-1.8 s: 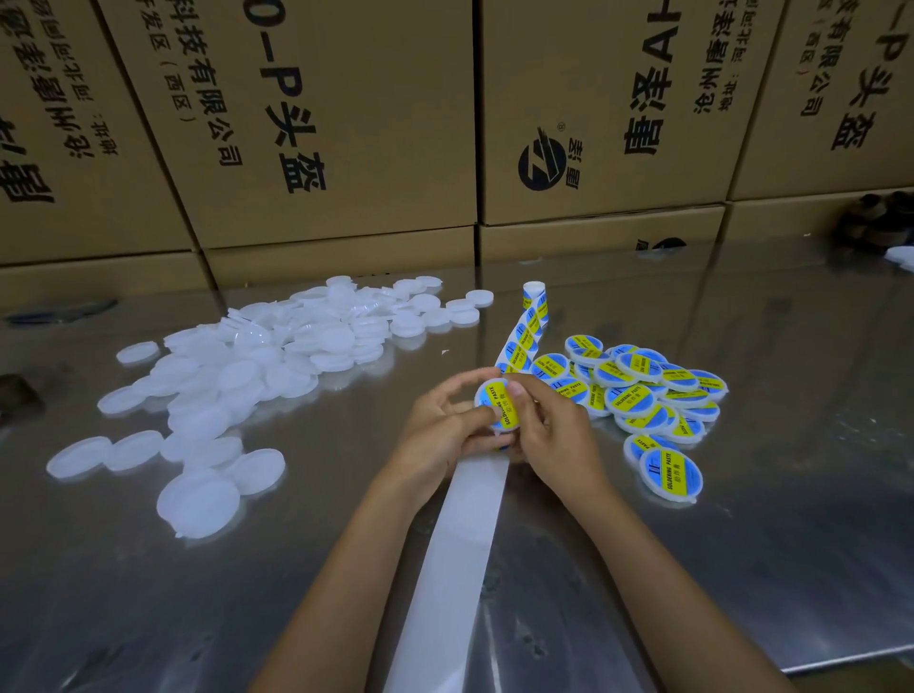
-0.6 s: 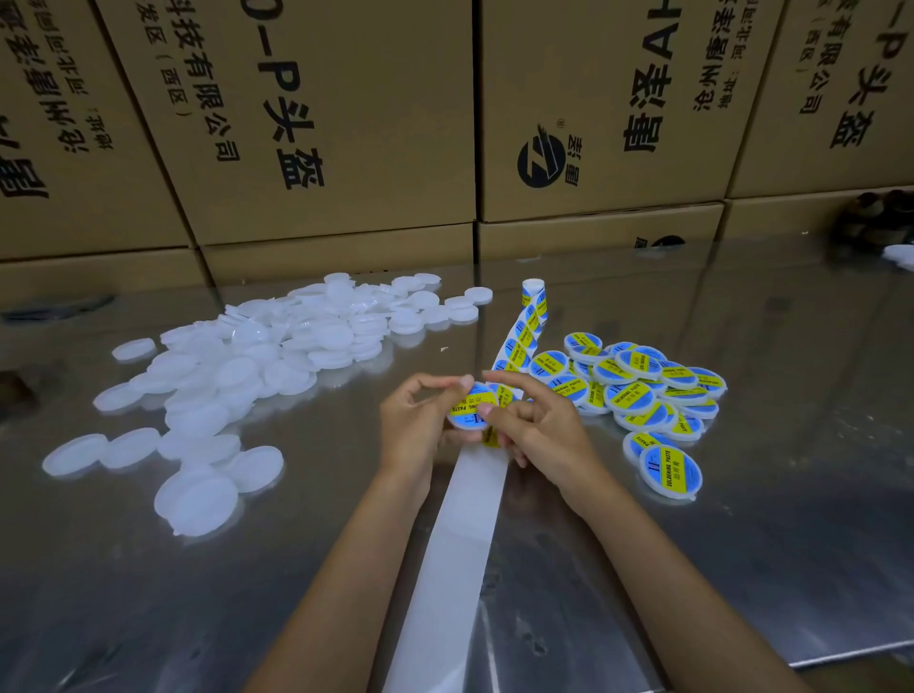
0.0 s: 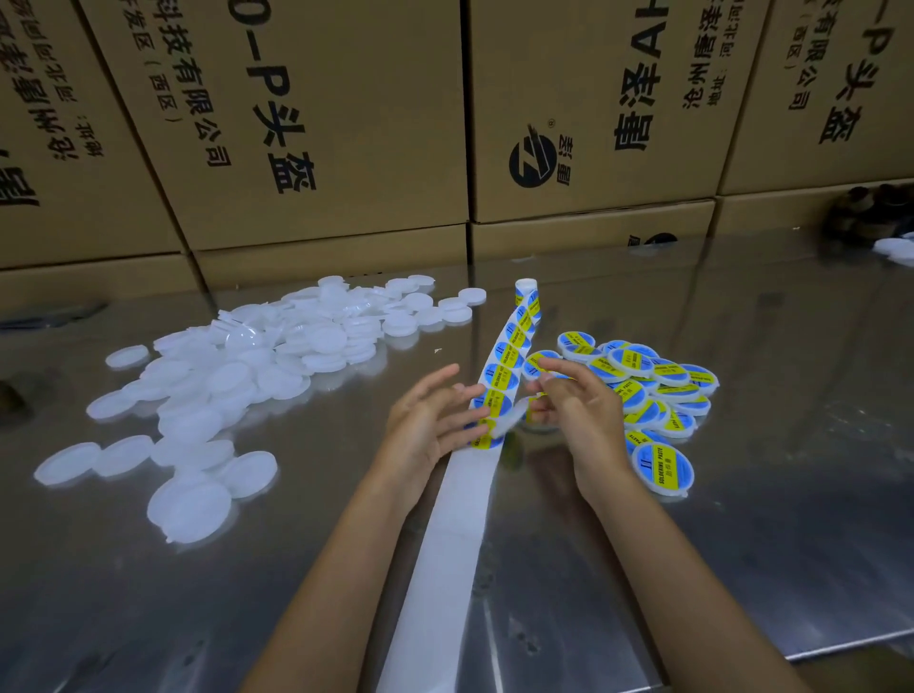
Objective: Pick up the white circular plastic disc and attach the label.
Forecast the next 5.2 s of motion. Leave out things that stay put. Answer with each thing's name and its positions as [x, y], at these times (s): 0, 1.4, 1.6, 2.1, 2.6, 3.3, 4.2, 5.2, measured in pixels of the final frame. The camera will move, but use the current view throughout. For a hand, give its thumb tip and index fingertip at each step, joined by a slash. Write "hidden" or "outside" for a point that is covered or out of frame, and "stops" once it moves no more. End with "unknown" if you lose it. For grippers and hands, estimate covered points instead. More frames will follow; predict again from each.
white plastic disc: [511, 416] [595, 380] stops
white plastic disc: [249, 473] [249, 473] [249, 473] [277, 458] [431, 392] [444, 413] [481, 412] [501, 413]
round blue and yellow label: [487, 434] [487, 434] [487, 434] [487, 434] [473, 451] [474, 461] [498, 409] [501, 413]
left hand: [465, 393]/[464, 367] [420, 404]/[434, 388] [374, 411]/[401, 397] [276, 476]/[294, 432] [425, 386]/[439, 365] [435, 411]/[461, 387] [465, 402]/[494, 385] [489, 399]/[514, 385]
right hand: [543, 380]/[536, 365] [531, 402]/[525, 393] [506, 416]/[502, 416] [505, 420]/[502, 420] [487, 433]/[490, 417] [476, 451]/[480, 436] [489, 411]/[503, 393] [486, 397]/[527, 411]

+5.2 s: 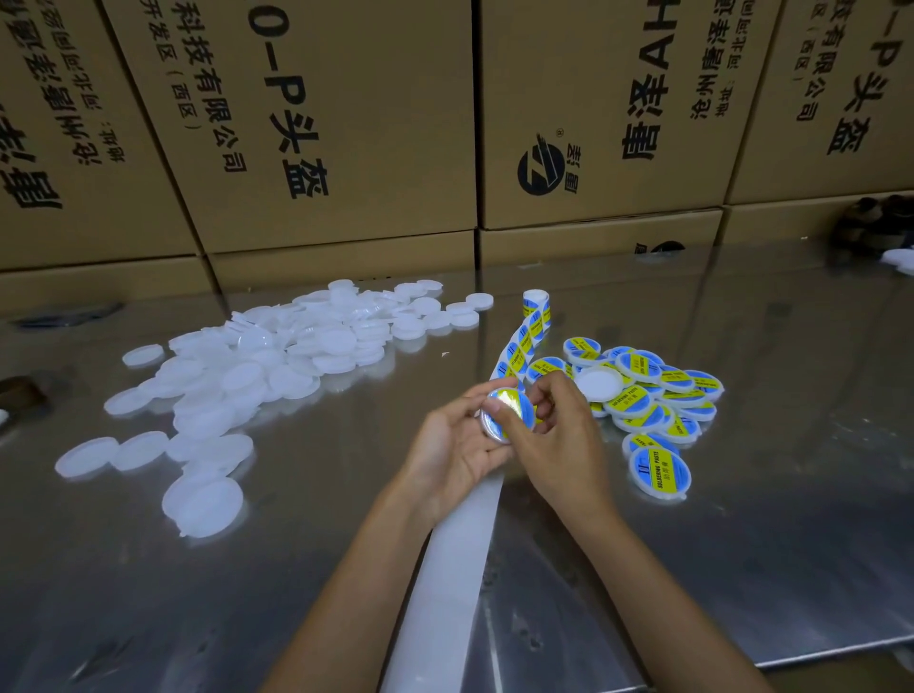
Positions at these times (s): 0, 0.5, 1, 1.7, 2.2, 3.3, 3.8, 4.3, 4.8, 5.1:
white plastic disc: [507, 414] [498, 406] [514, 418] [497, 412] [491, 414] hidden [608, 434] stops
white plastic disc: [226, 450] [226, 450] [226, 450] [226, 450] [226, 450] [226, 450] [285, 436] [338, 423] [472, 388] [476, 392]
paper strip of round labels: [481, 486] [481, 486] [481, 486] [481, 486] [481, 486] [481, 486] [481, 486] [480, 469] [482, 463] [485, 462]
round blue and yellow label: [495, 428] [495, 428] [495, 428] [495, 428] [495, 428] [495, 428] [495, 428] [489, 446] stops
left hand: [495, 401]/[520, 388] [486, 389]/[510, 381] [505, 416]/[509, 391] [489, 399]/[483, 393] [482, 398]/[477, 396] [411, 389]/[432, 386] [252, 453]/[238, 443] [343, 436]/[325, 422] [464, 395]/[473, 390] [467, 396]/[477, 389]
right hand: [493, 399]/[533, 414] [475, 414]/[512, 398] [529, 386]/[525, 392] [501, 405]/[498, 390] [470, 426]/[479, 378] [561, 390]/[570, 357] [526, 414]/[515, 401] [493, 440]/[491, 410] [487, 442]/[492, 424] [487, 443]/[493, 424]

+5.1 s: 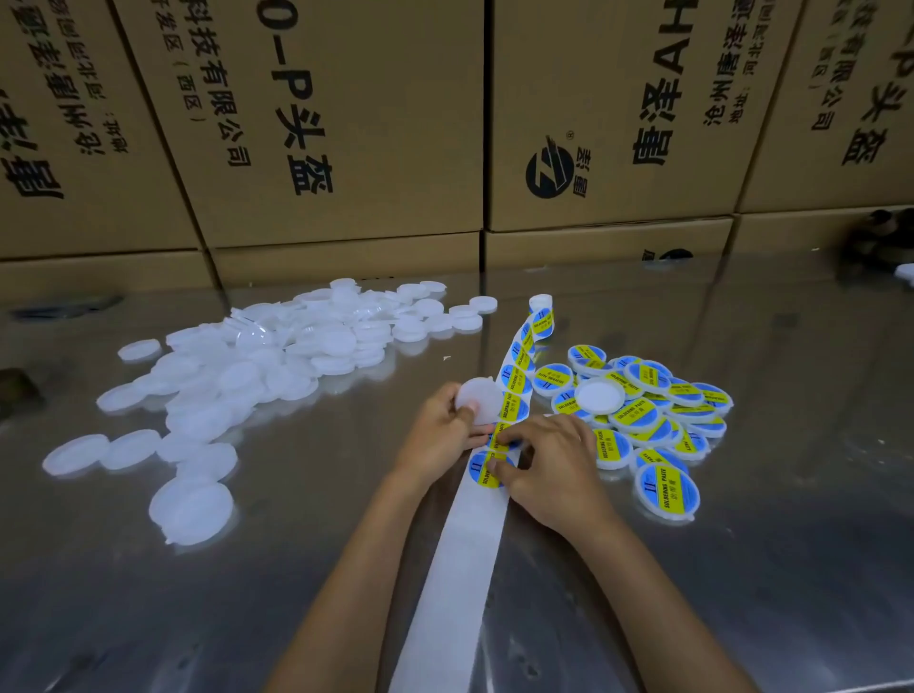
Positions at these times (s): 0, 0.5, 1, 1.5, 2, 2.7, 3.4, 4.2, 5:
white plastic disc: [478, 402] [478, 403] [511, 413] [522, 414] [529, 416] [515, 411] [512, 411] [508, 412] [571, 395]
round blue and yellow label: [488, 467] [511, 426] [525, 410] [525, 413] [528, 416] [514, 410] [512, 411] [508, 411] hidden
left hand: [468, 404]/[479, 396] [466, 408]/[472, 395] [495, 408]/[518, 404] [500, 410]/[525, 402] [503, 410]/[533, 405] [511, 420]/[516, 389] [511, 410]/[514, 381] [496, 402]/[508, 381] [445, 400]/[456, 381]
right hand: [487, 453]/[494, 434] [511, 425]/[520, 415] [512, 411]/[533, 395] [503, 414]/[530, 398] [526, 392]/[544, 410] [519, 400]/[517, 387] [521, 401]/[516, 385] [517, 417]/[514, 382] [559, 399]/[579, 358]

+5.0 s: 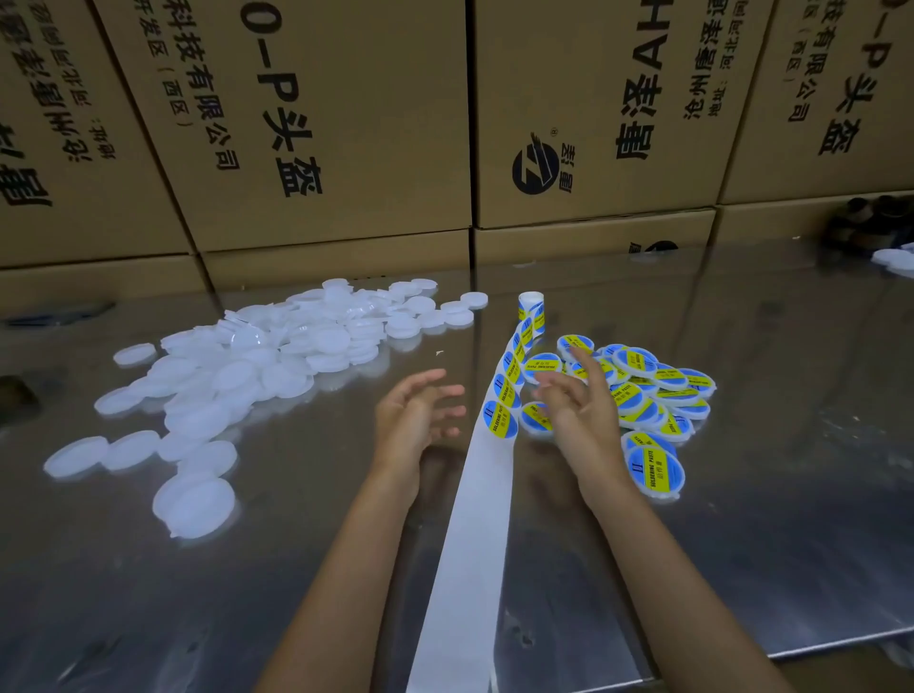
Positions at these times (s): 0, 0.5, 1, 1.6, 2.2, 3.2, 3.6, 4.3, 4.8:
white plastic disc: [557, 382] [591, 371] stops
white plastic disc: [208, 460] [267, 445] [319, 431] [450, 383] [462, 392] [503, 406] [500, 400] [506, 402] [498, 400]
round blue and yellow label: [498, 419] [498, 419] [495, 422] [480, 447] [486, 453] [511, 404] [500, 400] [506, 403] [497, 400]
left hand: [437, 392]/[447, 373] [264, 454]/[216, 425] [322, 428]/[308, 425] [433, 362]/[457, 368] [452, 374]/[467, 380] [485, 393]/[511, 379] [484, 389]/[508, 375] [487, 391]/[516, 376] [479, 390]/[504, 375]
right hand: [546, 386]/[565, 347] [498, 428]/[492, 397] [493, 433]/[491, 403] [486, 435]/[489, 428] [489, 441]/[484, 433] [497, 410]/[516, 389] [489, 407]/[532, 357] [487, 400]/[521, 392] [489, 403]/[511, 388]

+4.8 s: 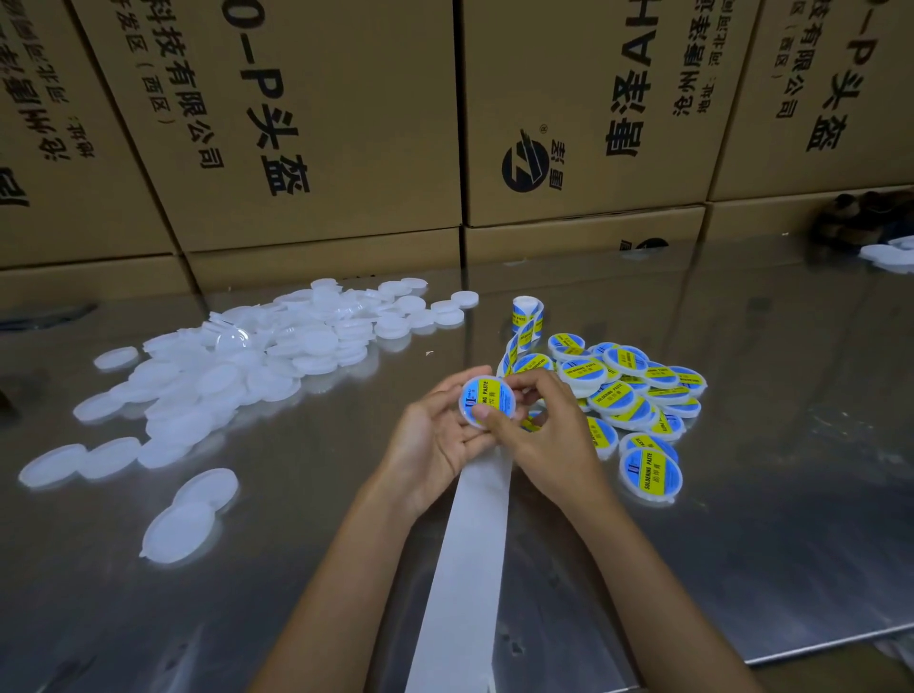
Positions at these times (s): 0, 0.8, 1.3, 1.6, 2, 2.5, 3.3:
white plastic disc: [487, 402] [480, 402] [468, 411] [547, 375] [579, 375] [566, 383] [566, 383]
round blue and yellow label: [487, 402] [480, 402] [468, 411] [547, 375] hidden hidden hidden
left hand: [469, 391]/[494, 376] [475, 396]/[490, 374] [494, 394]/[475, 385] [448, 382]/[462, 375] [433, 389]/[448, 382] [363, 434]/[364, 398] [318, 448]/[314, 381]
right hand: [479, 405]/[500, 389] [463, 417]/[488, 380] [461, 437]/[476, 392] [525, 389]/[560, 354] [566, 390]/[586, 363] [511, 420]/[509, 420] [513, 421]/[511, 421]

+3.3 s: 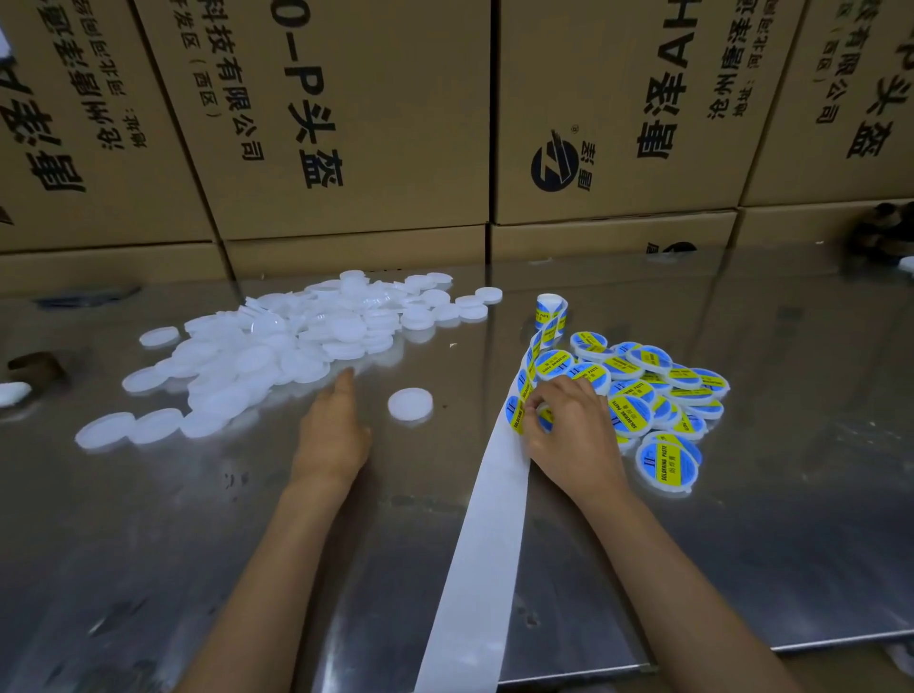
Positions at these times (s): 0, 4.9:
paper strip of round labels: [506, 449] [527, 460]
left hand: [347, 427]/[345, 364] [484, 375]/[488, 365]
right hand: [535, 412]/[532, 412] [552, 367]/[571, 379]

